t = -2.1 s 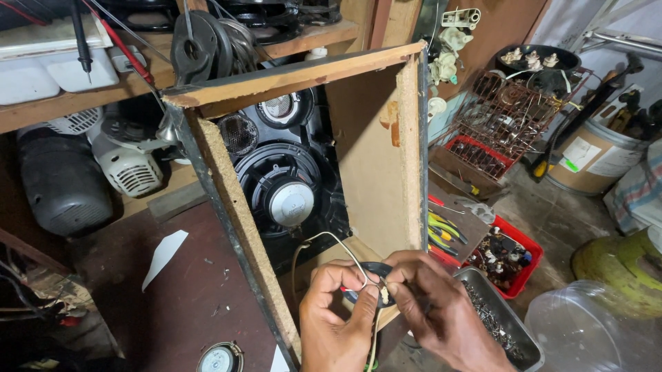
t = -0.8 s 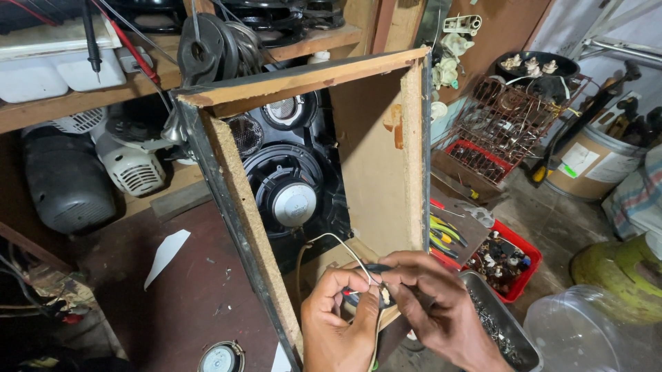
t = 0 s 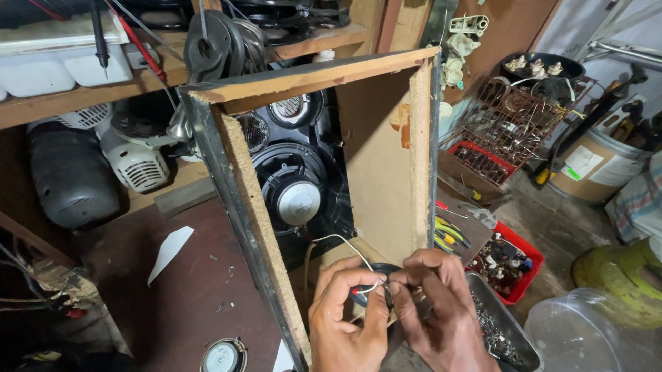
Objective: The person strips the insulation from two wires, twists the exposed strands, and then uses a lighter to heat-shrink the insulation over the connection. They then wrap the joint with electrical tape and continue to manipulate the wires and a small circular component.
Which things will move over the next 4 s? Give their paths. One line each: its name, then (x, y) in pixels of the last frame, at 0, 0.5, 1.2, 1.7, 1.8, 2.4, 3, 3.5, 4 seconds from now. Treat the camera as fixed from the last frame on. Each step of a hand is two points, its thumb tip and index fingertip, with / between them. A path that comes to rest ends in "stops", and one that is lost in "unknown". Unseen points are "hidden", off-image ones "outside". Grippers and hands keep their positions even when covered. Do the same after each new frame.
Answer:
small round black speaker: (376, 286) (377, 287) (380, 284) (385, 286) (387, 286) (390, 288) (392, 293) (398, 297) (392, 293)
left hand: (374, 290)/(380, 282) (371, 290)/(379, 288) (367, 300)/(383, 290) (369, 290)/(384, 280) (366, 293)/(388, 276) (378, 281)/(391, 279) (385, 284)/(400, 267) (368, 315)/(402, 264) (373, 311)/(404, 274)
right hand: (399, 289)/(394, 274) (398, 296)/(391, 277) (388, 292)/(392, 282) (396, 291)/(395, 279) (400, 291)/(395, 279) (400, 293)/(395, 282) (404, 295)/(402, 287) (407, 292)/(402, 281) (407, 294)/(399, 278)

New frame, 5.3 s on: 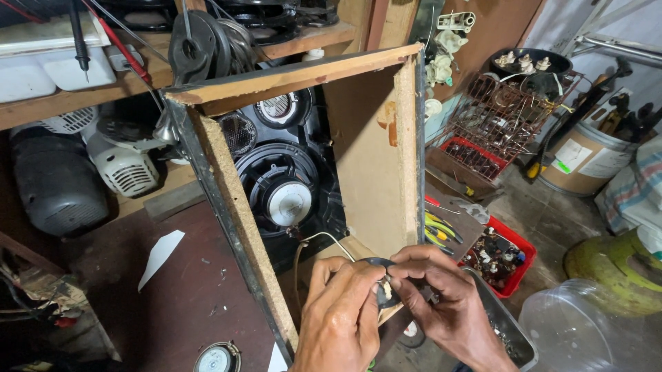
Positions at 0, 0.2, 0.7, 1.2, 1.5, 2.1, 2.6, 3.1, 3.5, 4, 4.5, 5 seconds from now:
small round black speaker: (379, 284) (378, 284) (377, 283) (381, 282) (380, 283) (370, 287) (372, 287) (369, 271) (353, 273) stops
cream speaker wire with red sleeve: (340, 246) (338, 247) (337, 245) (337, 249) (337, 248) (335, 249) (333, 248) (334, 247) (328, 244) (326, 244) (331, 246) (332, 245)
left hand: (371, 283)/(384, 269) (371, 284)/(384, 270) (360, 285)/(382, 277) (367, 287)/(386, 282) (369, 281)/(383, 280) (371, 280)/(376, 275) (369, 280)/(373, 274) (376, 277)/(330, 247) (366, 269)/(336, 246) (360, 267)/(337, 249) (367, 271)/(342, 251) (368, 268)/(341, 249)
right hand: (398, 280)/(389, 272) (397, 281)/(389, 272) (395, 287)/(380, 268) (402, 278)/(392, 277) (403, 284)/(391, 273) (392, 289)/(390, 279) (406, 284)/(406, 284) (399, 276)/(403, 269) (385, 286)/(385, 278) (390, 290)/(391, 283) (388, 290)/(384, 280) (396, 278)/(397, 284)

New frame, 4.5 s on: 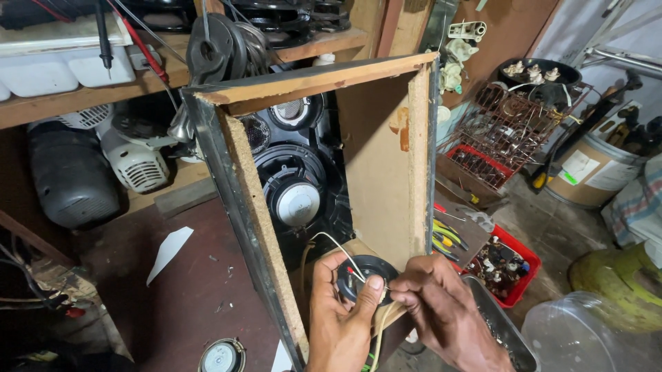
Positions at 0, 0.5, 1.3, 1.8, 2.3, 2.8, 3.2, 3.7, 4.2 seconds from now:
left hand: (378, 276)/(352, 255) (379, 273)/(352, 253) (374, 274)/(349, 255) (375, 276)/(352, 256) (369, 269)/(348, 256) (374, 272)/(352, 259) (378, 273)/(356, 260) (380, 277)/(362, 264) (384, 280)/(366, 275)
right hand: (398, 295)/(394, 285) (407, 284)/(406, 290) (397, 285)/(397, 281) (392, 282)/(400, 281) (394, 286)/(396, 284) (396, 287)/(396, 283) (399, 289)/(396, 285) (407, 304)/(397, 286) (408, 311)/(395, 296)

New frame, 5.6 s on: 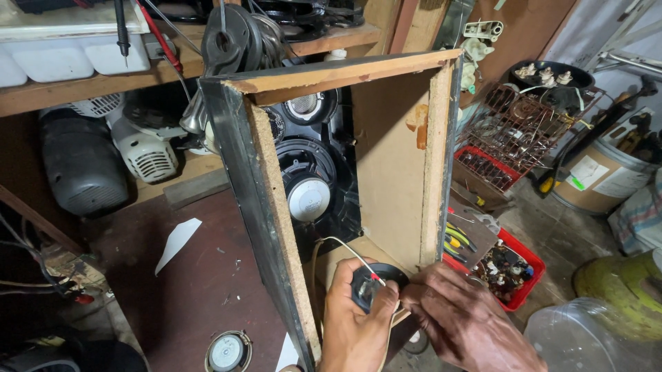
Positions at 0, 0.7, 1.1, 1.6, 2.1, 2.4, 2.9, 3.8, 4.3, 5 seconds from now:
left hand: (394, 283)/(380, 266) (396, 282)/(383, 266) (394, 282)/(380, 266) (396, 284)/(382, 269) (390, 295)/(385, 275) (398, 295)/(384, 274) (401, 296)/(387, 279) (401, 299)/(380, 276) (397, 297)/(381, 273) (396, 286)/(377, 264)
right hand: (412, 311)/(400, 294) (407, 294)/(407, 291) (418, 297)/(397, 288) (407, 298)/(401, 292) (408, 307)/(399, 302) (421, 311)/(402, 299) (425, 309)/(403, 297) (415, 319)/(406, 295) (423, 307)/(412, 291) (411, 301)/(414, 293)

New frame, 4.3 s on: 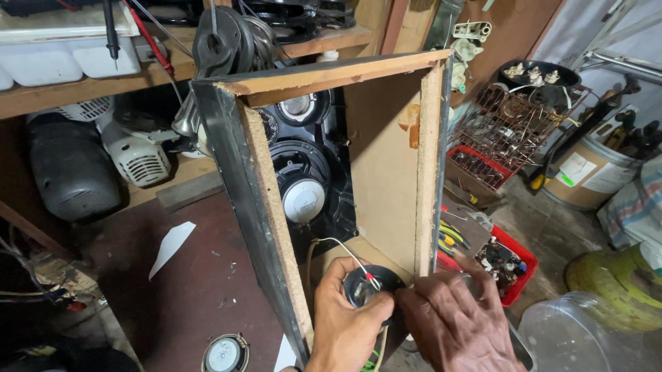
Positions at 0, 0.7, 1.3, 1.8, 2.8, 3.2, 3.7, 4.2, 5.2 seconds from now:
small round black speaker: (373, 290) (372, 287) (371, 285) (368, 283) (373, 275) (373, 273) (377, 271) stops
left hand: (386, 295)/(371, 271) (386, 284)/(367, 263) (386, 280)/(364, 260) (384, 281)/(364, 262) (389, 273)/(364, 256) (388, 273)/(363, 256) (386, 270)/(362, 254) (393, 274)/(367, 254) (397, 273)/(371, 250)
right hand: (411, 303)/(400, 288) (401, 299)/(403, 290) (402, 306)/(408, 288) (406, 306)/(397, 284) (399, 268)/(417, 264) (402, 275)/(421, 282) (418, 285)/(425, 269) (418, 276)/(409, 273) (422, 279)/(409, 273)

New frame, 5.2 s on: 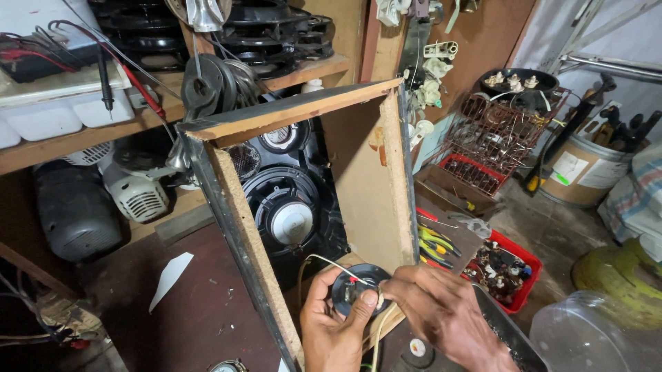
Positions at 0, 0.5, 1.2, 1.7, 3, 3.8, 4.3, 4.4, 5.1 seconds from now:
small round black speaker: (361, 290) (361, 293) (362, 297) (362, 299) (360, 304) (366, 315) (370, 322) (371, 324) (356, 295)
cream speaker wire with red sleeve: (332, 262) (333, 257) (332, 257) (339, 254) (341, 255) (348, 255) (345, 261) (345, 261) (347, 243)
left hand: (375, 291)/(352, 270) (372, 289)/(352, 260) (364, 288)/(352, 260) (365, 292)/(359, 261) (355, 293)/(363, 284) (357, 297)/(365, 285) (357, 299)/(361, 287) (358, 299)/(360, 286) (373, 302)/(350, 271)
right hand: (394, 295)/(383, 290) (386, 289)/(391, 293) (395, 296)/(383, 295) (384, 289)/(370, 277) (381, 294)/(377, 283) (373, 298)/(371, 282) (379, 304)/(362, 304) (381, 306)/(363, 305) (389, 278)/(370, 282)

